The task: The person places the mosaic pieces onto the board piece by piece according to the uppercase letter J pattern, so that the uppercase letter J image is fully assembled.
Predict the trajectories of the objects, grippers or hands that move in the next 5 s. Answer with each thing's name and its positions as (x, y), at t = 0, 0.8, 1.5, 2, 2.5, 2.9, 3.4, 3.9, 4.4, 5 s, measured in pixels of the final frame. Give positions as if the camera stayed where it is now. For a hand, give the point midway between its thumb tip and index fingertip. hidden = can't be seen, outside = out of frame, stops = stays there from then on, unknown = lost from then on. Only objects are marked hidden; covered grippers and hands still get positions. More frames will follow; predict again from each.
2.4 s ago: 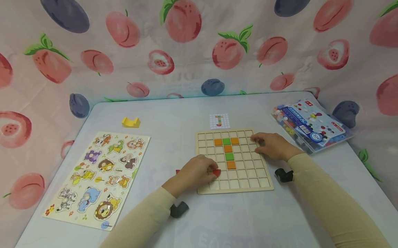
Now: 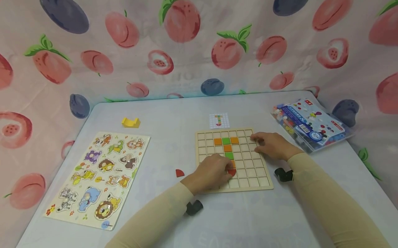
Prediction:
red quarter-circle mosaic piece: (180, 173) (180, 173) (180, 173) (180, 173) (180, 173) (182, 173) (183, 174) (183, 173) (184, 173) (195, 168)
left hand: (232, 171) (231, 172) (208, 167) (192, 168) (184, 171) (182, 175) (187, 174) (186, 176) (188, 174) (199, 170)

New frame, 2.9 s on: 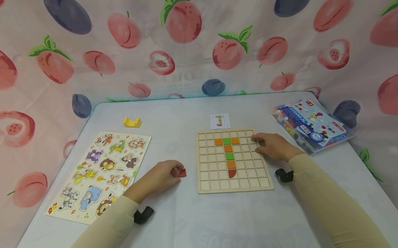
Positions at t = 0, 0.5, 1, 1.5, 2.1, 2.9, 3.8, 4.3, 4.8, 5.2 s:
red quarter-circle mosaic piece: (182, 173) (184, 173) (183, 173) (185, 173) (196, 168) (212, 169) (221, 173) stops
left hand: (183, 174) (187, 174) (187, 176) (189, 173) (200, 170) (216, 170) (226, 173) (226, 174) (224, 172) (223, 171)

